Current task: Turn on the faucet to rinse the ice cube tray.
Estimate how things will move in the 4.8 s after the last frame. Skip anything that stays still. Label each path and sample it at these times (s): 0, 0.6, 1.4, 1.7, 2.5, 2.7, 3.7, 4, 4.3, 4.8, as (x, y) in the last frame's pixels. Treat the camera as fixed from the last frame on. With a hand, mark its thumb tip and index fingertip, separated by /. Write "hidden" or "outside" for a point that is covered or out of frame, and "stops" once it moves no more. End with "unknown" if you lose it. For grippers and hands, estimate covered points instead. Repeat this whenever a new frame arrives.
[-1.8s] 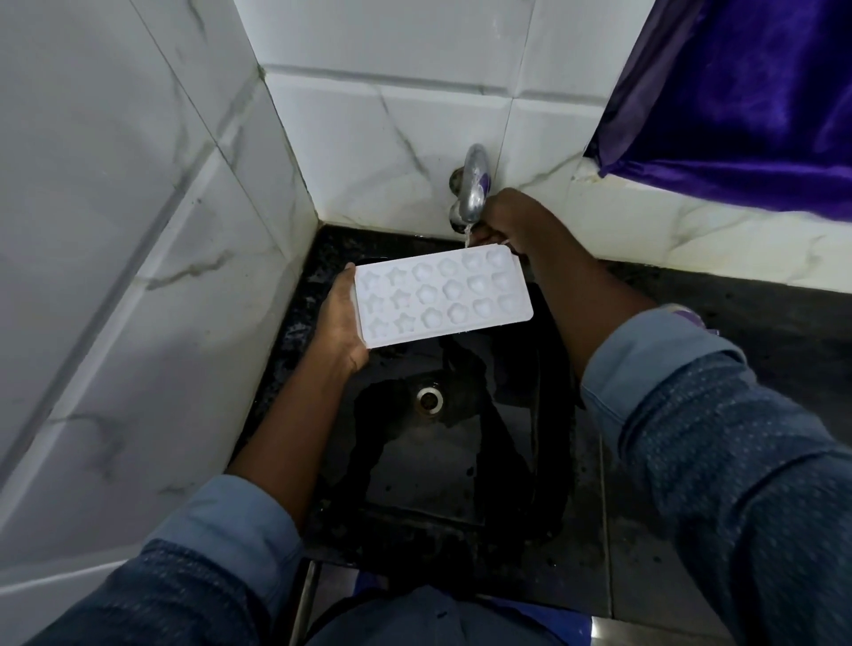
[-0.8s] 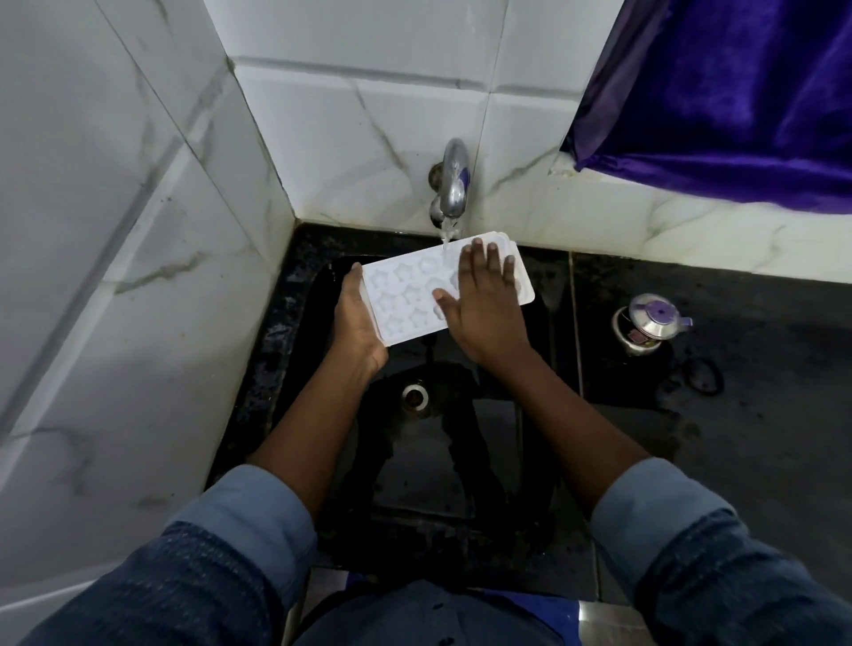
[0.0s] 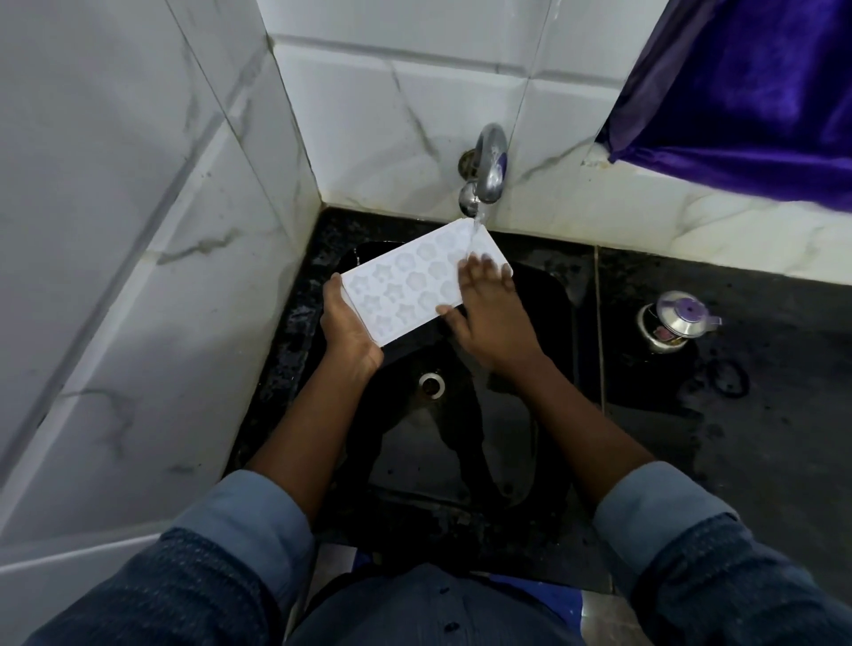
white ice cube tray: (425, 281) (428, 276) (455, 277) (461, 288) (476, 284) (493, 283) (481, 271) (478, 277) (469, 286) (458, 285)
left hand: (343, 277)/(376, 276) (345, 272)/(377, 272) (374, 270)/(403, 275) (384, 278)/(411, 281) (394, 275)/(436, 288) (416, 272)/(437, 271) (401, 263)/(429, 269) (399, 269)/(429, 272) (392, 275)/(417, 278) (381, 278)/(411, 278)
right hand: (440, 307)/(464, 266) (421, 328)/(436, 276) (406, 329)/(418, 270) (414, 325)/(431, 270) (409, 353)/(416, 295) (418, 321)/(428, 267) (420, 347)/(432, 287) (417, 326)/(435, 271) (424, 310)/(442, 258) (431, 293)/(464, 246)

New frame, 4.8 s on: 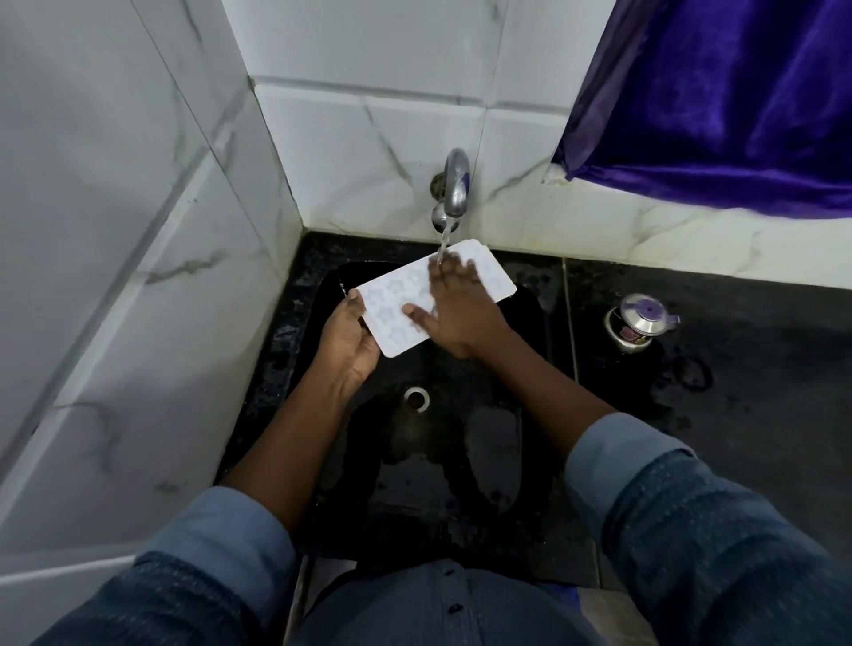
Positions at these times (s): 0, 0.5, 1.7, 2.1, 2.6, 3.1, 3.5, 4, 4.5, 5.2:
white ice cube tray: (434, 296) (436, 294) (402, 274) (428, 272) (449, 280) (493, 277) (421, 291) (424, 299) (443, 289) (372, 266)
left hand: (361, 292)/(389, 292) (356, 294)/(380, 293) (330, 281)/(327, 261) (363, 289)/(360, 278) (376, 282)/(367, 272) (418, 294)/(408, 275) (351, 313)/(352, 293) (356, 308)/(356, 295) (372, 298)/(367, 277) (300, 287)/(291, 268)
right hand: (408, 303)/(438, 260) (473, 276)/(487, 237) (476, 270)/(468, 254) (508, 275)/(508, 269) (528, 290)/(521, 293) (561, 301)/(560, 279) (493, 301)/(493, 290) (499, 275)/(483, 294) (509, 299)/(507, 262) (438, 279)/(448, 260)

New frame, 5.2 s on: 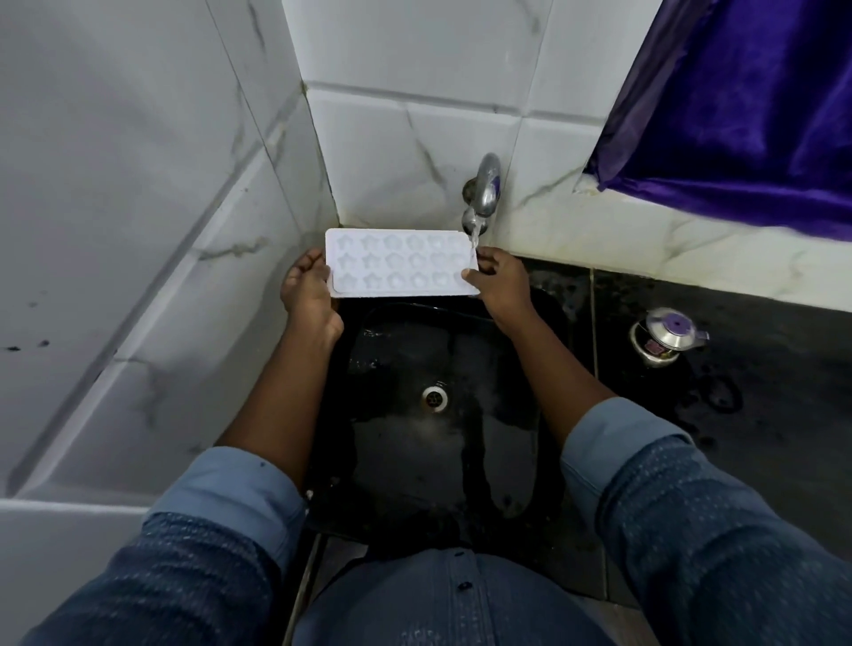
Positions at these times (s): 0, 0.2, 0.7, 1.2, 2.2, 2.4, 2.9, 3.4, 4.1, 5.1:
white ice cube tray: (402, 262) (429, 258) (532, 278) (453, 304) (461, 287) (454, 288) (451, 295) (438, 310) (424, 306) (438, 335)
left hand: (333, 278)/(327, 260) (360, 272)/(360, 249) (447, 279)/(449, 252) (373, 289)/(383, 287) (377, 270)/(389, 274) (376, 274)/(391, 279) (367, 284)/(383, 290) (386, 327)/(382, 306) (346, 338)/(353, 298) (361, 374)/(382, 338)
right hand: (464, 279)/(475, 261) (485, 273)/(493, 261) (591, 304)/(600, 296) (518, 321)/(523, 313) (523, 296)/(525, 286) (519, 296)/(520, 288) (515, 300)/(515, 294) (510, 309)/(511, 299) (472, 224)/(470, 223) (501, 305)/(491, 314)

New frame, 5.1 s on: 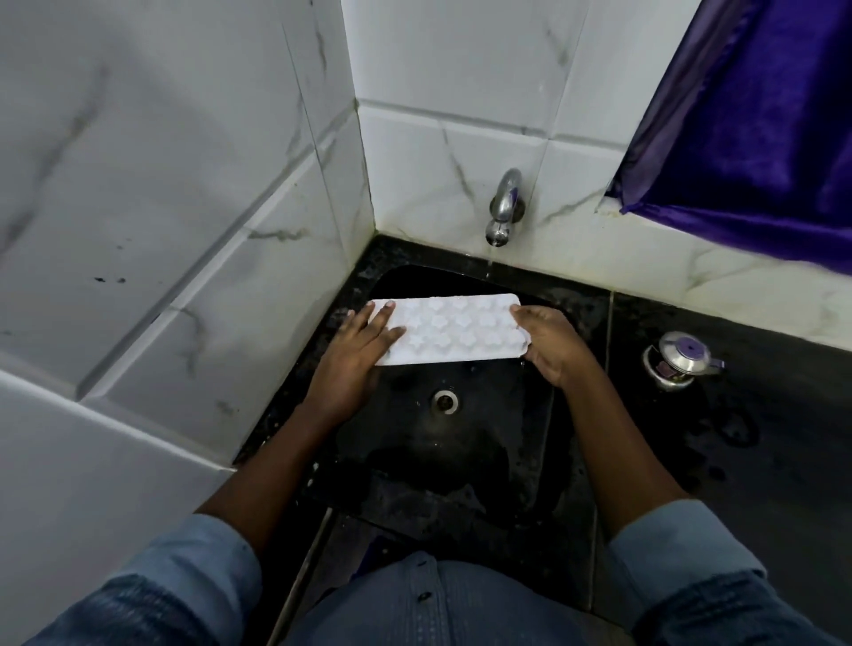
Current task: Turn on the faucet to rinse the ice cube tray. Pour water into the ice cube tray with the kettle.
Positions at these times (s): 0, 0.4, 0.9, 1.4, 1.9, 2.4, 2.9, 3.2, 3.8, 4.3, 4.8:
white ice cube tray: (449, 329) (447, 347) (453, 338) (451, 326) (450, 351) (461, 367) (459, 340) (476, 345) (581, 402) (608, 428) (624, 441)
small steel kettle with lid: (679, 361) (679, 361) (679, 361) (679, 361) (679, 361) (679, 361) (679, 361) (679, 361) (679, 361) (681, 361) (711, 358)
left hand: (374, 356)/(397, 326) (369, 382)/(393, 355) (391, 343)/(395, 316) (374, 298)/(393, 305) (374, 308)/(398, 315) (419, 357)/(418, 343) (449, 336)/(448, 317) (464, 339)/(461, 313) (548, 396)/(531, 376) (558, 402)/(553, 408) (576, 409)/(589, 417)
right hand: (512, 308)/(501, 316) (505, 320)/(504, 337) (534, 315)/(515, 341) (529, 327)/(543, 355) (522, 357)/(543, 391) (556, 372)/(555, 408) (669, 384)/(663, 382) (718, 387)/(711, 376) (721, 345)/(713, 367) (709, 341)/(709, 375) (739, 342)/(744, 367)

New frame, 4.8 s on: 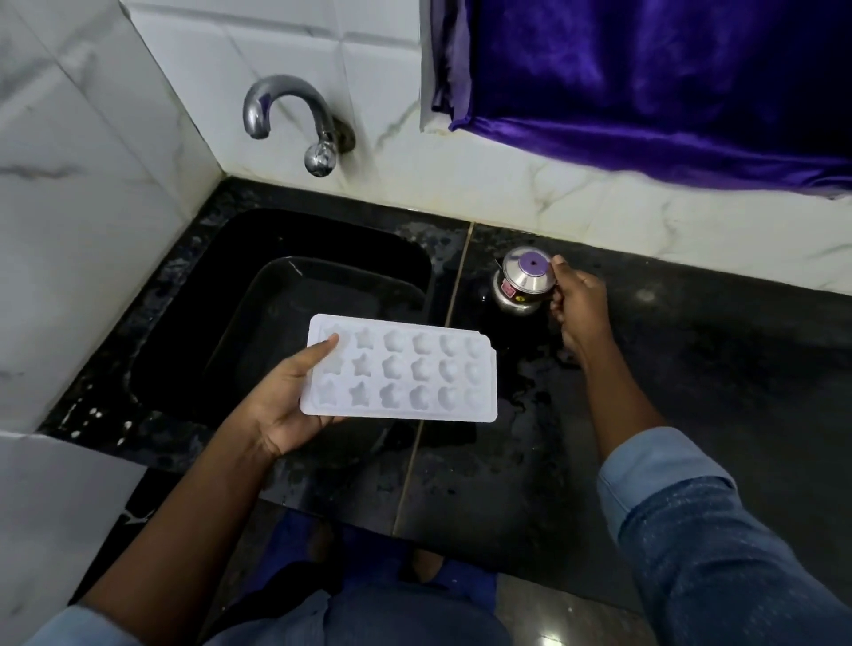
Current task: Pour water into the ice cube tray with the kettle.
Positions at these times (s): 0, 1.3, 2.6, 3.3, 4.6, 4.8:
white ice cube tray: (401, 369) (353, 371) (349, 372) (347, 371) (360, 379) (361, 380)
small steel kettle with lid: (524, 280) (502, 319) (480, 296) (465, 285) (419, 278) (408, 277)
left hand: (340, 340)/(370, 348) (248, 306)/(321, 331) (246, 305)/(320, 333) (245, 305)/(318, 333) (249, 309)/(326, 337) (250, 310)/(327, 337)
right hand: (553, 261)/(553, 285) (535, 270)/(533, 302) (496, 231)/(521, 277) (471, 218)/(501, 262) (421, 208)/(462, 256) (410, 210)/(448, 258)

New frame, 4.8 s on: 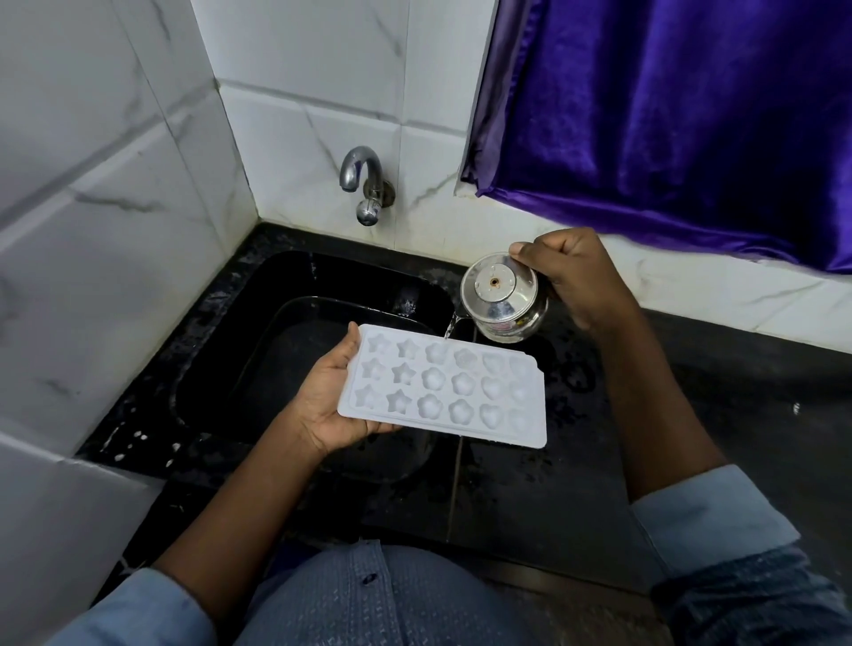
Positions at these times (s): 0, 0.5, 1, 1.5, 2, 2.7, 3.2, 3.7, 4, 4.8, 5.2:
white ice cube tray: (446, 385) (445, 388) (450, 392) (452, 392) (455, 391) (455, 390) (448, 384) (444, 376) (440, 375) (432, 367) (421, 358)
small steel kettle with lid: (503, 297) (497, 298) (478, 298) (473, 295) (453, 296) (441, 291) (434, 295) (429, 296) (434, 294) (449, 294) (458, 290)
left hand: (359, 324)/(412, 351) (358, 327)/(411, 356) (364, 328)/(418, 358) (366, 329)/(418, 358) (365, 328)/(420, 358) (365, 326)/(421, 355) (356, 325)/(412, 350) (354, 320)/(412, 345) (349, 318)/(409, 343) (341, 312)/(401, 339) (329, 308)/(388, 330)
right hand: (508, 248)/(531, 284) (500, 248)/(521, 283) (481, 248)/(506, 284) (475, 246)/(498, 281) (454, 246)/(477, 278) (438, 238)/(466, 271) (432, 244)/(467, 277) (426, 247)/(466, 279) (434, 243)/(463, 278) (449, 245)/(484, 279) (461, 239)/(489, 275)

